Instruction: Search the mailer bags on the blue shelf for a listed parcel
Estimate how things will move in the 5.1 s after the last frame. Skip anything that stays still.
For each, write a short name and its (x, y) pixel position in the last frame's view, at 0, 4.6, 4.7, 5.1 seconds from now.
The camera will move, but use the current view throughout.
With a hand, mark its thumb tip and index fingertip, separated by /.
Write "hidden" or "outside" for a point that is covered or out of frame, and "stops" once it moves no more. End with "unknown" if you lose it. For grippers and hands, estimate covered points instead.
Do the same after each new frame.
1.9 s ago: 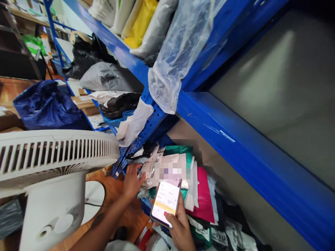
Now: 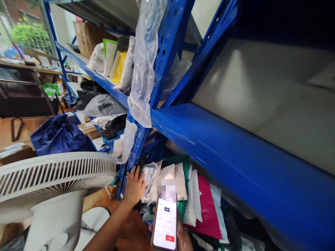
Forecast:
smartphone with lit screen: (166, 220) (141, 210) (145, 211) (167, 217)
right hand: (180, 228)/(168, 206) (141, 228)/(150, 197) (144, 228)/(154, 199) (166, 226)/(175, 205)

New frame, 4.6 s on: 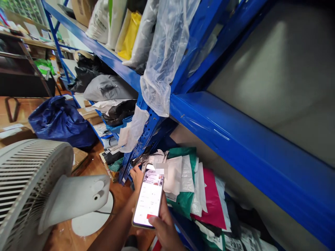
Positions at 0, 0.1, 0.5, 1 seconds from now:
smartphone with lit screen: (149, 199) (152, 200) (174, 208) (174, 209)
right hand: (150, 218)/(156, 187) (153, 218)/(160, 189) (175, 217)/(181, 195) (180, 223)/(179, 195)

